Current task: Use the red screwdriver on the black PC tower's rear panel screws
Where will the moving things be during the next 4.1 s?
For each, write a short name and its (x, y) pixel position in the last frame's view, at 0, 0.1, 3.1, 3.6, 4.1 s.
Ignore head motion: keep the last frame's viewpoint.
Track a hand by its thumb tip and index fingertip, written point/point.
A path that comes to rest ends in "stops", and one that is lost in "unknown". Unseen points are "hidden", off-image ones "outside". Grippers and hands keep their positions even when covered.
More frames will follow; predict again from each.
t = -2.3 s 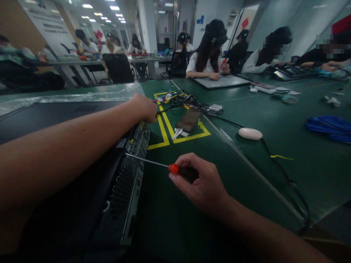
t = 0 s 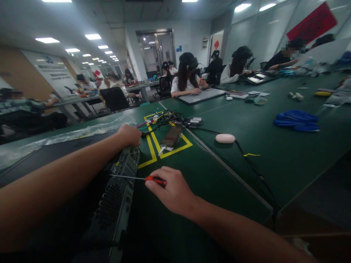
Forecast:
red and black screwdriver: (147, 179) (146, 181) (150, 178) (161, 177) (163, 177)
black PC tower: hidden hidden (29, 193) (29, 193) (12, 217)
right hand: (146, 183)/(148, 184) (147, 182)/(148, 186) (150, 183)/(152, 184) (163, 180)/(164, 179) (165, 181)/(164, 177)

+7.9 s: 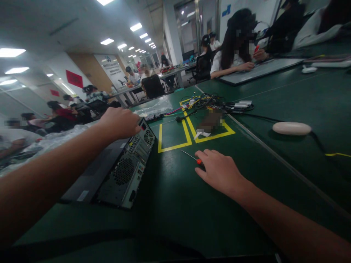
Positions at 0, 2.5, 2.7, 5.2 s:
black PC tower: (104, 164) (92, 163) (94, 163) (121, 150)
left hand: (154, 133)/(147, 137) (108, 185)/(103, 180) (113, 184)/(106, 179) unknown
right hand: (198, 167)/(197, 159) (130, 130)/(132, 132) (139, 139)/(141, 137) (138, 170)/(154, 137)

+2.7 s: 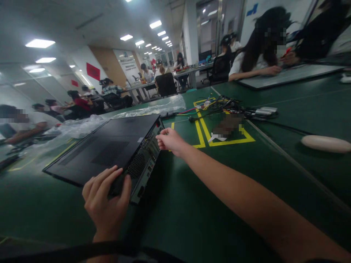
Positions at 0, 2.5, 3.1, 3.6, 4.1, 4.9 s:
red and black screwdriver: hidden (217, 164) (218, 167) (218, 169) (223, 156) (205, 158)
black PC tower: (112, 153) (142, 145) (140, 150) (139, 152) (137, 155) (134, 157)
right hand: (155, 136)/(156, 134) (157, 167)/(173, 136) (187, 155)/(192, 130) (221, 173)/(221, 173) (220, 162)/(220, 159) (205, 165)/(205, 161)

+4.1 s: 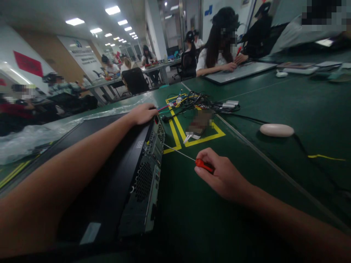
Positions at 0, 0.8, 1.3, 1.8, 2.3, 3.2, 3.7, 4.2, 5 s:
red and black screwdriver: (196, 161) (178, 167) (175, 169) (175, 168) (176, 167) (166, 172) (160, 175) stops
black PC tower: (96, 175) (92, 181) (101, 172) (102, 174) (105, 171) (104, 173) (97, 181) (96, 179) (95, 177)
left hand: (158, 112)/(158, 114) (157, 111)/(161, 112) (157, 111)/(161, 113) (157, 111)/(161, 113) (158, 116)/(159, 118) (148, 121)/(149, 121) (154, 119)/(153, 120) unknown
right hand: (195, 167)/(195, 162) (180, 173)/(180, 168) (176, 175)/(178, 169) (177, 172)/(180, 173) (175, 175)/(185, 171) (162, 181)/(173, 173) (158, 183)/(167, 177) (156, 185)/(162, 181) (155, 186)/(165, 179)

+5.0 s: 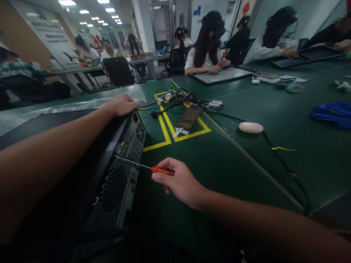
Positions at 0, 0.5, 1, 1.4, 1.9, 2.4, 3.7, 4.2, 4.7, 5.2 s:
black PC tower: (74, 174) (73, 180) (75, 175) (76, 172) (72, 179) (81, 171) (85, 171) stops
left hand: (139, 104)/(133, 111) (140, 104)/(137, 105) unknown
right hand: (147, 177)/(156, 171) (149, 176)/(159, 170) (151, 176)/(159, 169) (156, 168)/(154, 176) (157, 171)/(159, 169) (157, 178)/(160, 173) (157, 175)/(161, 172) (158, 174)/(160, 173) (156, 178)/(160, 171) (158, 175)/(161, 170)

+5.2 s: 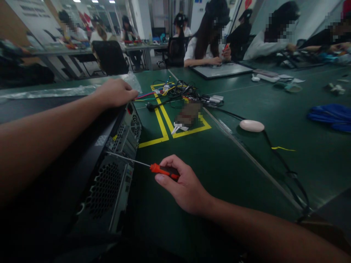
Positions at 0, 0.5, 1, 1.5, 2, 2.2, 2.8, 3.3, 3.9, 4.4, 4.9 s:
right hand: (156, 177)/(160, 170) (156, 176)/(159, 171) (155, 176)/(159, 170) (157, 172)/(157, 176) (154, 181)/(160, 173) (154, 180)/(160, 173) (155, 179)/(159, 173) (155, 179)/(160, 174) (155, 180)/(160, 174) (155, 179)/(160, 174) (158, 170)/(156, 177)

